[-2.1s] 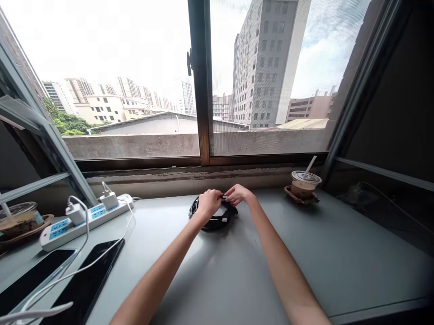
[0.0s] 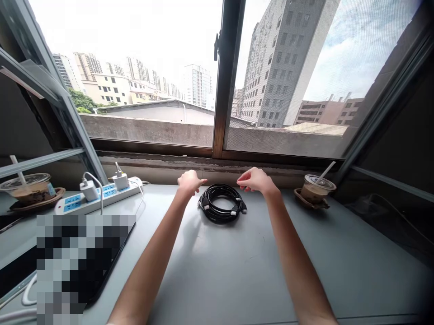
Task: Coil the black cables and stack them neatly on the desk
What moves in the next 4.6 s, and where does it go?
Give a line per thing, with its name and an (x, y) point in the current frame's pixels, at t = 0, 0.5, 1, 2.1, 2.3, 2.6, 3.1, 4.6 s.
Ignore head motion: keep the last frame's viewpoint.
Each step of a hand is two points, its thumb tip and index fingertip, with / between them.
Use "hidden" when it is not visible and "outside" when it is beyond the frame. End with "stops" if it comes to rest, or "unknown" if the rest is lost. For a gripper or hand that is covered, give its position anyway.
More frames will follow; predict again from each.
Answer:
left hand: (208, 181)/(200, 189) (204, 198)/(201, 201) (203, 200)/(201, 203) (217, 186)/(217, 184) (216, 187)/(217, 184) (231, 194)/(229, 184) (227, 196)/(228, 186) unknown
right hand: (241, 186)/(240, 186) (217, 196)/(219, 199) (204, 200)/(210, 199) (231, 193)/(228, 190) (232, 191)/(232, 192) (233, 200)/(235, 196) (238, 200)/(239, 199) (237, 215)/(232, 205)

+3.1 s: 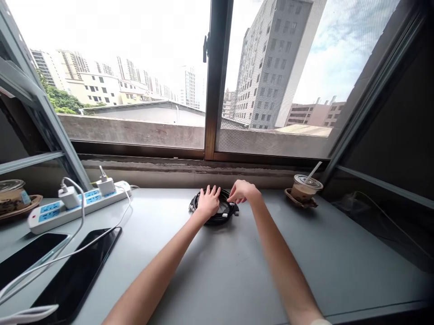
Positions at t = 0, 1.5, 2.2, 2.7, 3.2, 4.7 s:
right hand: (230, 202)/(230, 201) (228, 217)/(223, 207) (230, 219)/(232, 198) (227, 224)/(229, 197) (224, 220)/(224, 204) (229, 210)/(227, 206)

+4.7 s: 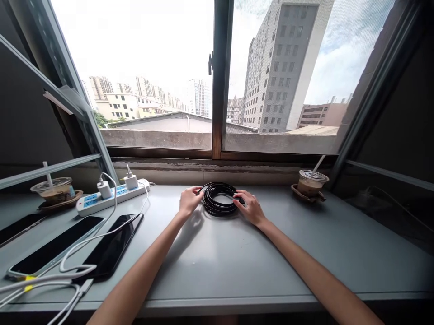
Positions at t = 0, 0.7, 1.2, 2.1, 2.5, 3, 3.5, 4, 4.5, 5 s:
left hand: (202, 193)/(202, 188) (203, 194)/(201, 194) (208, 197)/(203, 208) (208, 194)/(205, 202) (222, 204)/(217, 191) (215, 197)/(210, 187) (216, 200)/(212, 188) (223, 207)/(224, 199) (223, 205)/(223, 205) (212, 194)/(214, 188)
right hand: (235, 200)/(234, 198) (236, 201)/(234, 198) (231, 216)/(232, 195) (232, 205)/(233, 195) (235, 204)/(235, 192) (236, 205)/(237, 190) (234, 203)/(235, 190) (233, 206)/(231, 197) (236, 204)/(233, 199) (242, 198)/(239, 191)

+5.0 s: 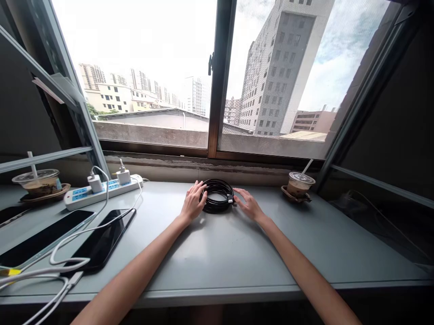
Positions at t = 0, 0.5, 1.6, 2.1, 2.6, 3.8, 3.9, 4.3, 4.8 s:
left hand: (206, 192)/(208, 186) (209, 183)/(213, 179) (212, 190)/(212, 184) (214, 190)/(218, 186) (224, 193)/(229, 193) (207, 184)/(209, 181) (207, 185)/(208, 183) (188, 182)/(189, 187) (189, 187)/(189, 189)
right hand: (235, 196)/(232, 190) (228, 184)/(223, 183) (226, 195)/(227, 192) (230, 192)/(232, 189) (235, 194)/(232, 195) (230, 182)/(230, 186) (228, 185)/(228, 190) (237, 187)/(240, 192) (237, 193)/(241, 196)

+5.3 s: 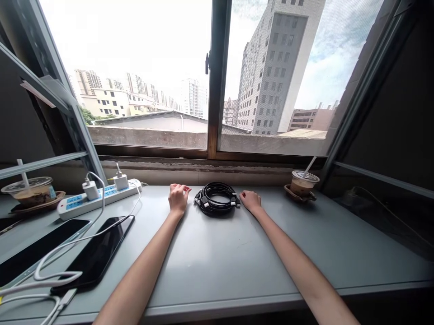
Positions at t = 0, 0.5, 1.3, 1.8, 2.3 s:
left hand: (190, 189)/(189, 190) (182, 192)/(189, 184) (194, 187)/(197, 188) (217, 195)/(214, 193) (220, 212)/(212, 210)

